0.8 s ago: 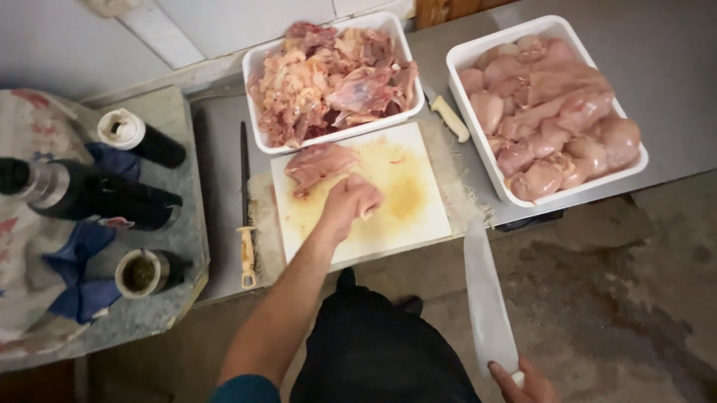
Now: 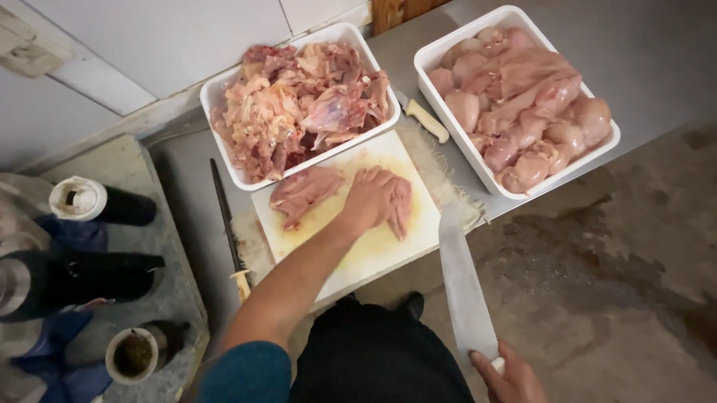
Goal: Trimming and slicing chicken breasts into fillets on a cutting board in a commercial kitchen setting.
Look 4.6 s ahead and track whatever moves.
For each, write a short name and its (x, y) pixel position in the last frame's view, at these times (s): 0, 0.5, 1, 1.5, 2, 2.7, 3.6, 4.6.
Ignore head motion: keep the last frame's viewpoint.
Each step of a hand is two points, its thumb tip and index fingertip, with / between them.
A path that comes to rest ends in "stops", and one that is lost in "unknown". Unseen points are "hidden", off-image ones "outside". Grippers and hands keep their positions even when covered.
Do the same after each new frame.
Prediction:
large white-handled chef's knife: (467, 297) (438, 262) (399, 225) (396, 215) (421, 304) (481, 342) (494, 311) (422, 206)
raw chicken breast piece: (395, 204) (392, 201) (385, 205) (388, 203) (397, 208) (406, 221) (395, 212) (398, 207)
left hand: (400, 194)/(399, 185) (386, 191)/(389, 171) (386, 202)/(387, 186) (387, 203)/(385, 191) (398, 195)/(400, 188) (545, 137)/(540, 110) (380, 214)/(380, 214) (420, 232)/(407, 193)
right hand: (474, 350)/(480, 353) (444, 322)/(454, 310) (408, 281)/(416, 240) (408, 276)/(412, 236) (441, 390)/(445, 340) outside/(501, 375) (500, 390)/(522, 342) (410, 250)/(430, 224)

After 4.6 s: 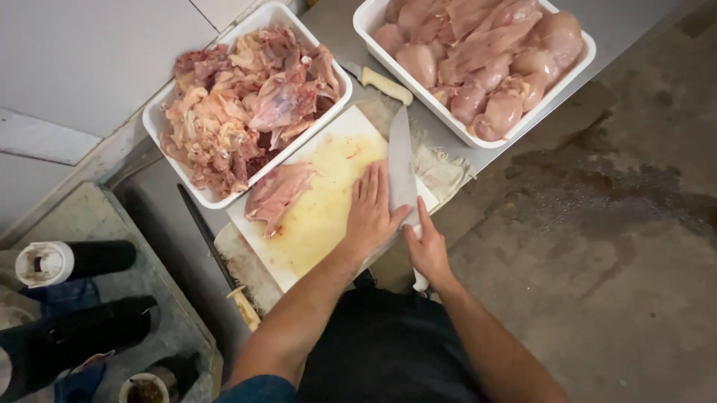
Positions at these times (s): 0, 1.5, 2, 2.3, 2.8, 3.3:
large white-handled chef's knife: (403, 179) (408, 254) (431, 281) (416, 237) (402, 216) (415, 264)
left hand: (408, 206)/(384, 169) (411, 206)/(380, 167) (375, 182)/(381, 171) (374, 180)/(382, 169) (373, 180)/(374, 175) (367, 180)/(371, 173)
right hand: (401, 228)/(416, 195) (420, 289)/(428, 254) (459, 337)/(462, 298) (435, 287)/(441, 250) (416, 268)/(421, 229) (448, 310)/(445, 271)

